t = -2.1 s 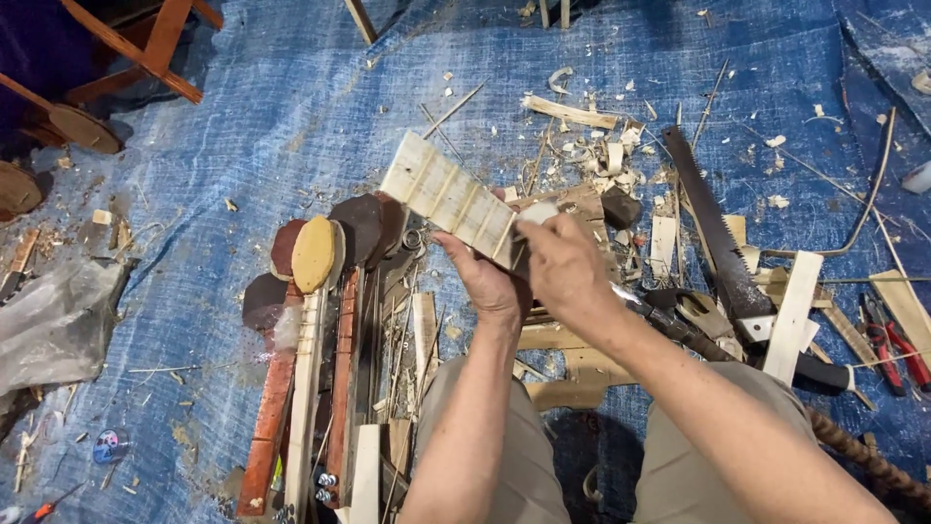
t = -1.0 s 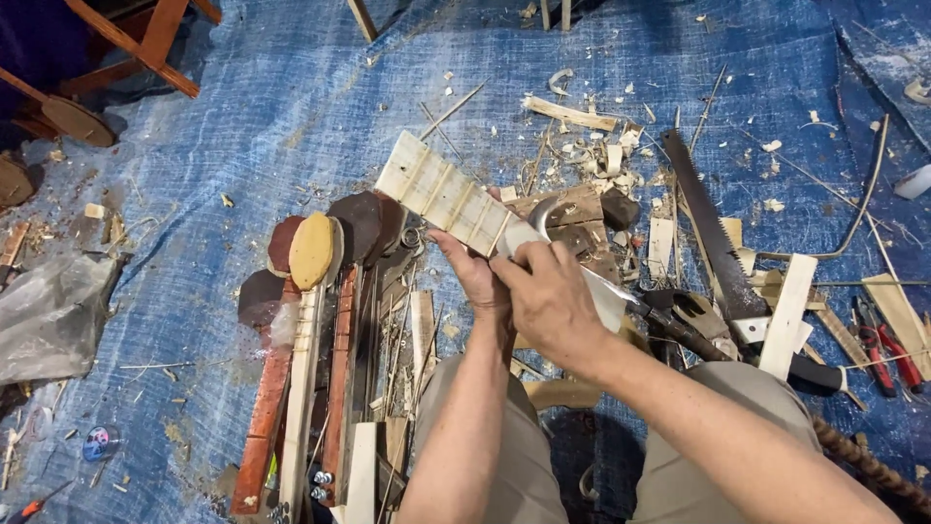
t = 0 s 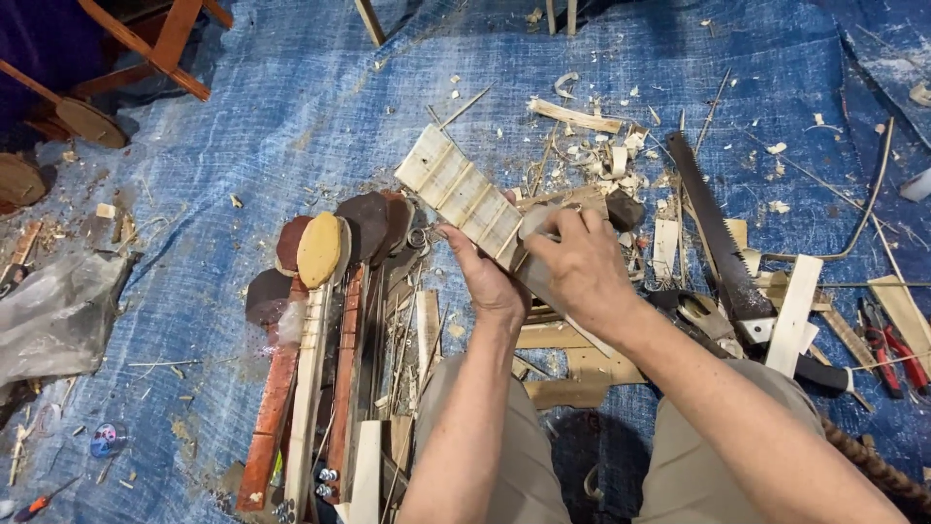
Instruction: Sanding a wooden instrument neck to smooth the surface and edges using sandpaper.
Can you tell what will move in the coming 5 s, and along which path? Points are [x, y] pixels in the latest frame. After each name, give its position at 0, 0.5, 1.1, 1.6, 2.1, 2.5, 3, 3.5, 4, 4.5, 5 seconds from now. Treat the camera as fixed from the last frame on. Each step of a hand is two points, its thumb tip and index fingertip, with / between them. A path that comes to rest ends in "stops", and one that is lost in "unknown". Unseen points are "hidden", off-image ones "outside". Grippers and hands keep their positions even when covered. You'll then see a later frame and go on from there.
pale wooden fretted instrument neck: [500, 233] [500, 230] [501, 233] [511, 228] [511, 229] [516, 227] [524, 237] [537, 237] [528, 236] [528, 239] [540, 249]
gray piece of sandpaper: [540, 224] [544, 217] [545, 222] [539, 230] [539, 230] [538, 236] [556, 206] [563, 209] [540, 227] [547, 218] [568, 200]
left hand: [432, 224]/[467, 187] [430, 223]/[476, 188] [435, 221]/[477, 188] [460, 231]/[511, 201] [463, 232]/[512, 206] [467, 233]/[508, 205] [467, 229]/[515, 200] [486, 225]/[545, 207] [484, 227]/[537, 211] [477, 228]/[537, 211] [485, 224]/[549, 208]
right hand: [548, 250]/[523, 252] [556, 251]/[531, 250] [552, 249]/[534, 248] [532, 255]/[511, 249] [537, 260]/[514, 254] [533, 265]/[510, 263] [556, 233]/[537, 219] [555, 242]/[532, 230] [534, 256]/[511, 246] [547, 247]/[522, 236] [562, 230]/[543, 220]

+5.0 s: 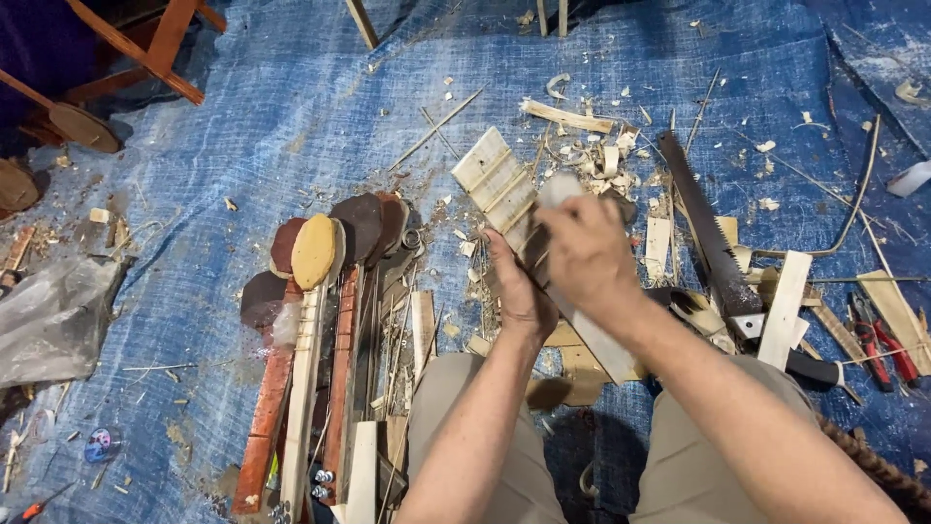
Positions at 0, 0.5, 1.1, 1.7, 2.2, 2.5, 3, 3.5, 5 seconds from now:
pale wooden fretted instrument neck: [532, 245] [530, 245] [540, 249] [554, 251] [552, 249] [554, 253] [563, 254] [567, 260] [590, 257]
gray piece of sandpaper: [560, 196] [560, 196] [596, 164] [581, 182] [565, 198] [595, 170] [568, 187] [587, 174] [627, 143]
left hand: [478, 220]/[542, 205] [476, 221]/[541, 203] [475, 228]/[537, 209] [504, 231]/[553, 210] [504, 234]/[551, 210] [498, 234]/[553, 213] [518, 237]/[558, 215] [520, 236]/[564, 215] [563, 227]/[563, 214]
right hand: [555, 226]/[535, 216] [556, 229]/[534, 222] [593, 196]/[572, 181] [575, 213]/[551, 205] [559, 227]/[534, 222] [590, 196]/[565, 193] [560, 217]/[537, 210] [577, 205]/[554, 200] [618, 176]/[593, 172]

